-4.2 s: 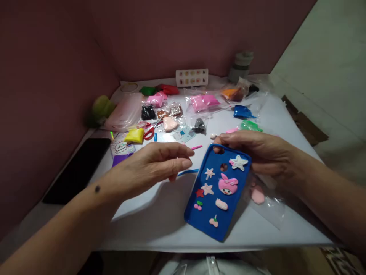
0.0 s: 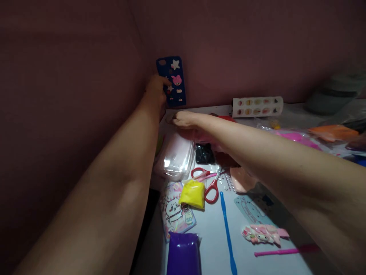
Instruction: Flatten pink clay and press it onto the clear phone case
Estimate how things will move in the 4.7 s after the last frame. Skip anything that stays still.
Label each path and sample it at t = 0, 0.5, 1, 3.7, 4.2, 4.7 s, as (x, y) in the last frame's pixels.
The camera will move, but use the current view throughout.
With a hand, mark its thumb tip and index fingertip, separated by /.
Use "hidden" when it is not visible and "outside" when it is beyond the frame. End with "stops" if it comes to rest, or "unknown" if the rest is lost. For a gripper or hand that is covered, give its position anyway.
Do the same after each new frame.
clear phone case: (177, 155) (177, 155) (177, 155) (177, 155) (190, 139) (213, 108)

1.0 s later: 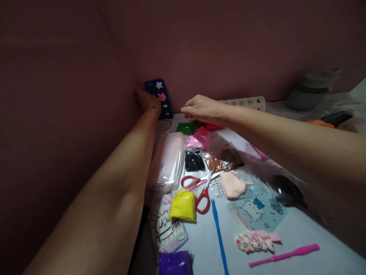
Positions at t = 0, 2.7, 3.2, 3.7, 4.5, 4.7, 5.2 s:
clear phone case: (168, 160) (168, 160) (176, 146) (190, 118) outside outside outside
pink decorated hair clip: (257, 242) (257, 242) (257, 242) (257, 242) (257, 242) (270, 245) (315, 256)
small pale clay lump: hidden (327, 213) (327, 213) (327, 213) (328, 213) (329, 213) (345, 220)

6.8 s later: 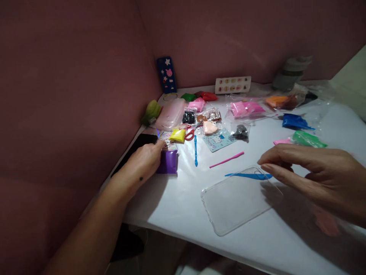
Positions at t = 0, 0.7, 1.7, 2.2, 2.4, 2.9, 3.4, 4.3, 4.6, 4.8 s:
clear phone case: (240, 200) (240, 200) (231, 204) (237, 211) (236, 209) (233, 204) (242, 184) (251, 184) (248, 181) (243, 178)
blue plastic clay knife: (249, 176) (249, 176) (238, 172) (237, 169) (230, 160) (230, 153) (221, 146) stops
pink sculpting stick: (227, 160) (227, 160) (227, 160) (227, 160) (227, 160) (229, 150) (219, 144) stops
right hand: (268, 166)/(269, 174) (280, 143)/(278, 149) (265, 208)/(237, 175) (268, 193)/(242, 187) unknown

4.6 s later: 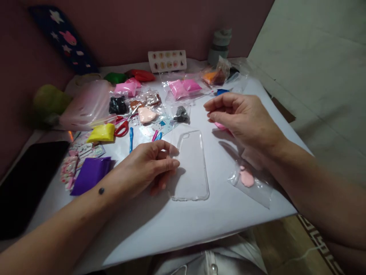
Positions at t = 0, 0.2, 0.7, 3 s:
clear phone case: (190, 167) (187, 165) (182, 160) (182, 160)
left hand: (181, 161)/(179, 156) (180, 161)/(173, 143) (173, 157)/(165, 135) (281, 252)/(263, 231)
right hand: (210, 116)/(205, 108) (241, 82)/(237, 79) (244, 104)/(239, 102) unknown

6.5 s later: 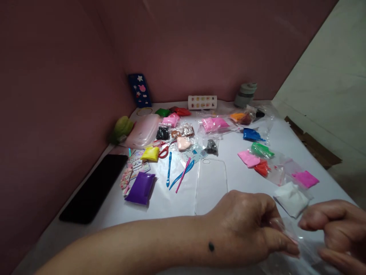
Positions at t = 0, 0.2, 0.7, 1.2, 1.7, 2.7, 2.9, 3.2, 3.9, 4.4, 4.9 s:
clear bag of pale pink clay: (295, 241) (293, 241) (291, 256) (298, 258) (295, 252) (282, 235) (280, 239) (291, 259) (275, 164) stops
bag of white clay: (292, 199) (292, 199) (292, 199) (292, 199) (292, 199) (292, 199) (292, 199) (292, 199) (292, 199) (292, 199) (288, 208)
left hand: (324, 271)/(277, 238) (326, 259)/(280, 237) (311, 241)/(293, 247) (294, 236)/(294, 245) (288, 232)/(286, 245) (290, 218)/(277, 225) (284, 225)/(278, 232) (290, 241)/(281, 249) (271, 231)/(275, 241) (269, 224)/(271, 231) (272, 212)/(270, 205)

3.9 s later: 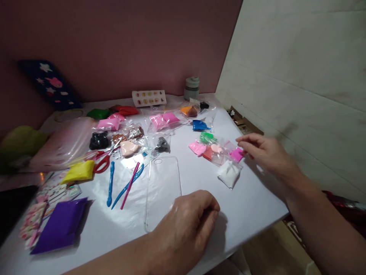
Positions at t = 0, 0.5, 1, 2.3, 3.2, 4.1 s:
bag of white clay: (229, 173) (229, 173) (221, 188) (217, 211) (219, 220) (221, 224)
left hand: (212, 214)/(216, 220) (211, 207)/(214, 212) (211, 196)/(211, 190) (218, 197)/(215, 206) (219, 208)/(216, 217) (219, 207)/(215, 211)
right hand: (236, 144)/(233, 143) (234, 164)/(232, 166) (232, 176)/(233, 182) (226, 197)/(227, 201) (221, 203)/(228, 216) (222, 207)/(228, 217)

